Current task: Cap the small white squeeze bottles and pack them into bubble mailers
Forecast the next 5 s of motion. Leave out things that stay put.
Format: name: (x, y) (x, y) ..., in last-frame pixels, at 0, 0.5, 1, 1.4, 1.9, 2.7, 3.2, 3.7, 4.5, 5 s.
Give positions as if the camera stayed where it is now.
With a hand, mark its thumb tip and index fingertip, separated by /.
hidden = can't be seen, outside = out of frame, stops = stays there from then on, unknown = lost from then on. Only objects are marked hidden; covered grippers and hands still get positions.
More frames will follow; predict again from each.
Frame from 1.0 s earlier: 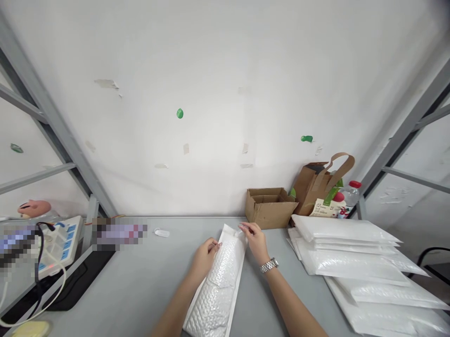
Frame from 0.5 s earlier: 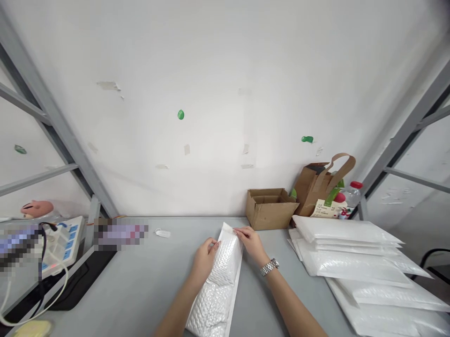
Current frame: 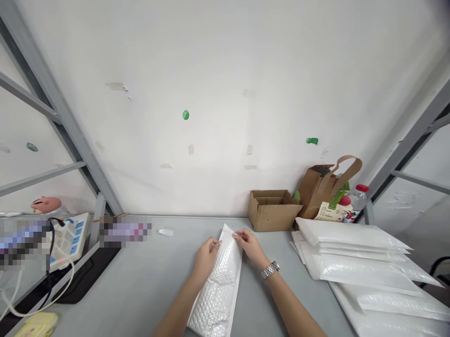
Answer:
white bubble mailer: (219, 284) (220, 285) (216, 289) (215, 290) (215, 290) (218, 289) (220, 271) (219, 284) (215, 289) (212, 219)
small white squeeze bottle: (166, 232) (166, 232) (163, 231) (182, 231) (235, 239) hidden hidden hidden hidden hidden
left hand: (219, 242)/(218, 250) (223, 243)/(221, 251) (174, 230)/(167, 229) (184, 234)/(184, 231) (216, 241)/(213, 247) (224, 244)/(224, 253) (208, 233)/(211, 235) (229, 249)/(230, 245) (218, 237)/(219, 248) (191, 227)/(197, 229)
right hand: (235, 234)/(236, 237) (234, 235)/(240, 248) (228, 240)/(228, 247) (236, 235)/(232, 235) (242, 233)/(237, 234) (233, 238)/(236, 253) (226, 247)/(219, 239) (239, 235)/(235, 243) (229, 243)/(232, 250) (221, 229)/(211, 219)

